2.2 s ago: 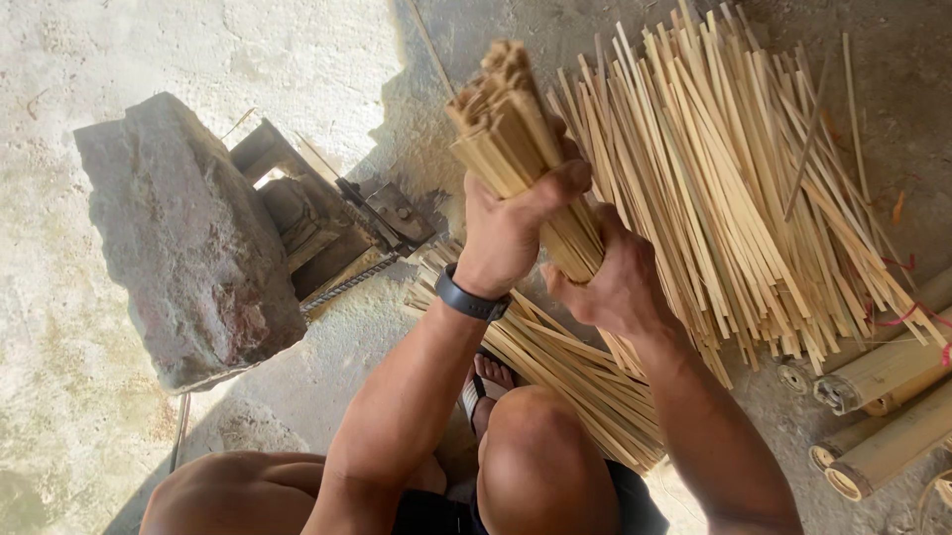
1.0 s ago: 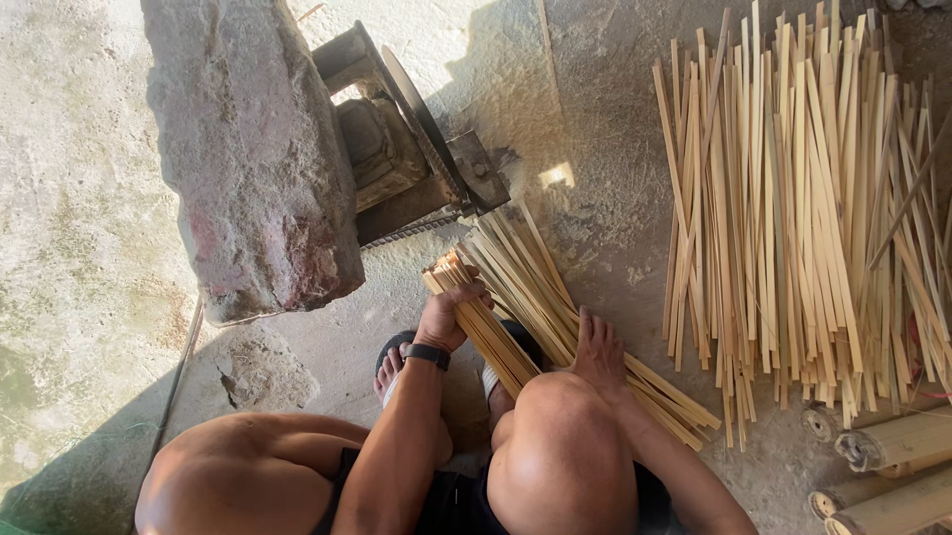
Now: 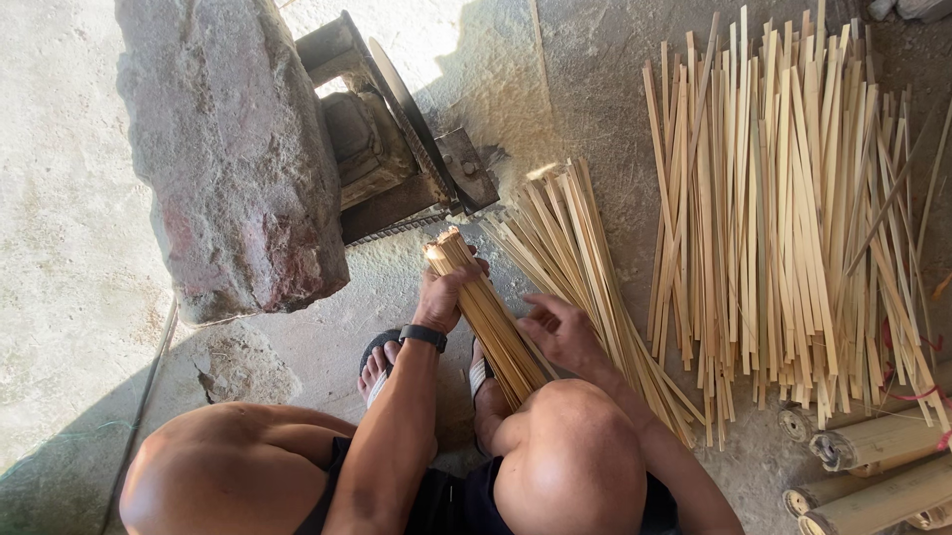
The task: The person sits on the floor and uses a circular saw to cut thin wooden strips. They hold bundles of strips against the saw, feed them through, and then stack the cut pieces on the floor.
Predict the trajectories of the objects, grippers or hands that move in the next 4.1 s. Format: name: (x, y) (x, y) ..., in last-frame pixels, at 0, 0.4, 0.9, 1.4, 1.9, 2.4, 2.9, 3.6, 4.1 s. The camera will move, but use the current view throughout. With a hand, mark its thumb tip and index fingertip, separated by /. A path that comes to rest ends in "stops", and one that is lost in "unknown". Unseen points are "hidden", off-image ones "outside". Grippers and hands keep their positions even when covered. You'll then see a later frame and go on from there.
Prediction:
single bamboo strip: hidden (514, 313) (541, 291) (504, 258) hidden hidden hidden hidden hidden
single bamboo strip: hidden hidden hidden hidden (527, 303) (501, 262) hidden hidden hidden
single bamboo strip: hidden hidden hidden hidden hidden hidden (513, 306) (501, 264) (524, 297)
right hand: (525, 321)/(532, 296) (504, 311)/(500, 300) (523, 276)/(521, 262) (492, 244)/(492, 242) (513, 291)/(511, 281) (489, 250)/(489, 237) (502, 292)/(502, 280) (489, 248)/(487, 243) (517, 287)/(513, 274)

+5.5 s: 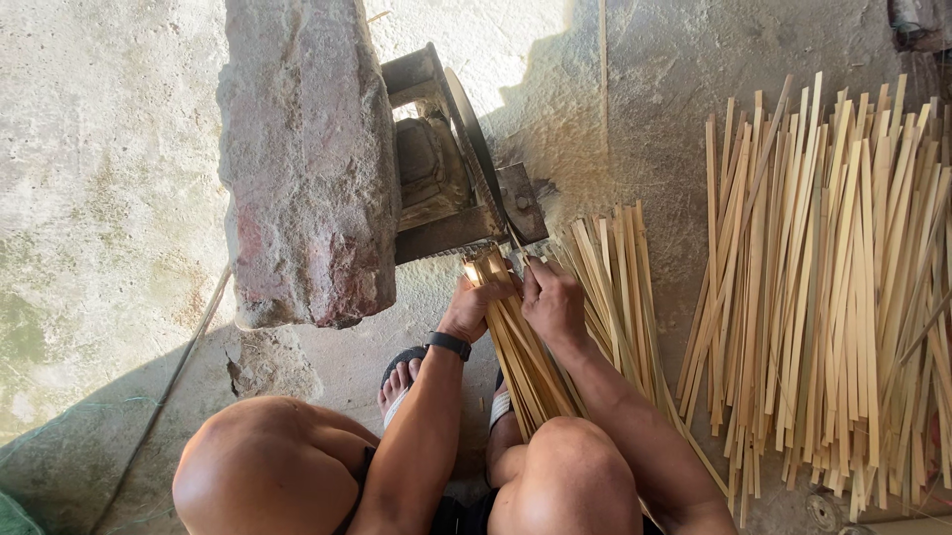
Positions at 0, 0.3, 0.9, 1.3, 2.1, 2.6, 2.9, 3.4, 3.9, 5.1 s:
bundle of bamboo strips: (518, 348) (519, 341) (551, 371) (565, 448) (533, 372) (538, 373) (530, 365) (534, 367) (518, 385) (526, 373)
single bamboo strip: hidden (557, 327) (643, 373) (655, 417) (532, 284) hidden hidden hidden hidden hidden
single bamboo strip: hidden hidden hidden hidden hidden (571, 337) (538, 296) hidden hidden hidden
left hand: (506, 290)/(511, 273) (512, 288)/(515, 273) (553, 286)/(554, 274) (567, 357)/(556, 341) (501, 283)/(506, 277) (511, 281)/(510, 273) (507, 282)/(509, 274) (516, 285)/(518, 275) (481, 287)/(488, 271) (491, 289)/(497, 271)
right hand: (528, 270)/(528, 268) (548, 306)/(551, 293) (632, 364)/(633, 345) (640, 418)/(632, 392) (524, 272)/(526, 259) (551, 309)/(551, 299) (523, 272)/(526, 263) (548, 311)/(547, 301) (550, 324)/(552, 310) (543, 327)/(541, 319)

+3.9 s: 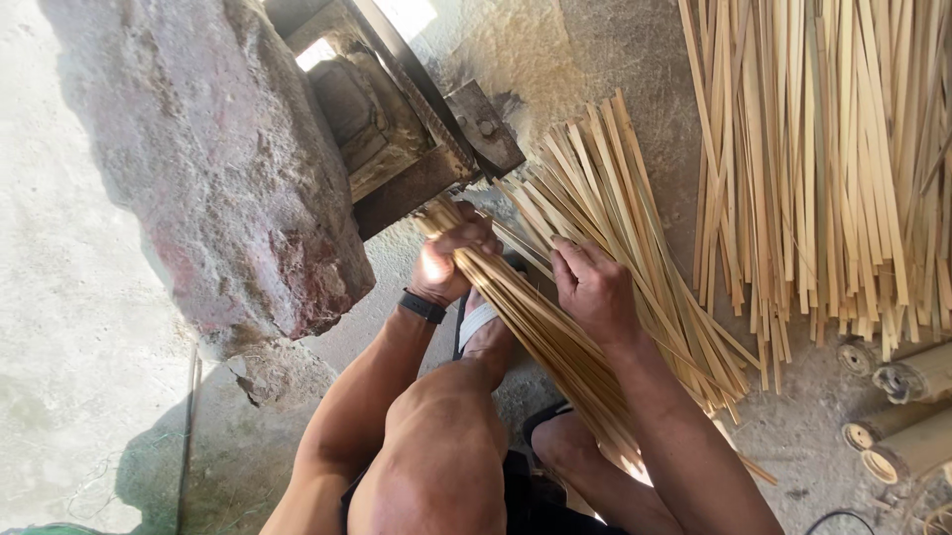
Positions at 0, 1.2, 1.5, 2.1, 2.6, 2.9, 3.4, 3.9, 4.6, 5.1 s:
bundle of bamboo strips: (538, 330) (544, 314) stops
single bamboo strip: hidden hidden (561, 275) (532, 233) hidden hidden hidden hidden hidden hidden
single bamboo strip: hidden hidden hidden hidden (571, 268) (533, 232) hidden hidden hidden hidden
single bamboo strip: hidden hidden hidden hidden hidden hidden (572, 273) (550, 248) (550, 240) (580, 265)
left hand: (470, 235)/(473, 215) (481, 234)/(483, 212) (468, 233)/(473, 214) (472, 226)/(480, 204) (495, 219)/(496, 215) (480, 226)/(485, 213) (500, 214)/(501, 210) (494, 221)/(494, 214) (482, 226)/(482, 216) (492, 216)/(488, 208)
right hand: (557, 255)/(555, 239) (549, 260)/(545, 252) (535, 258)/(536, 250) (507, 212)/(509, 198) (537, 247)/(537, 239) (507, 206)/(509, 200) (538, 244)/(538, 238) (524, 216)/(526, 211) (521, 217)/(522, 206) (542, 246)/(550, 222)

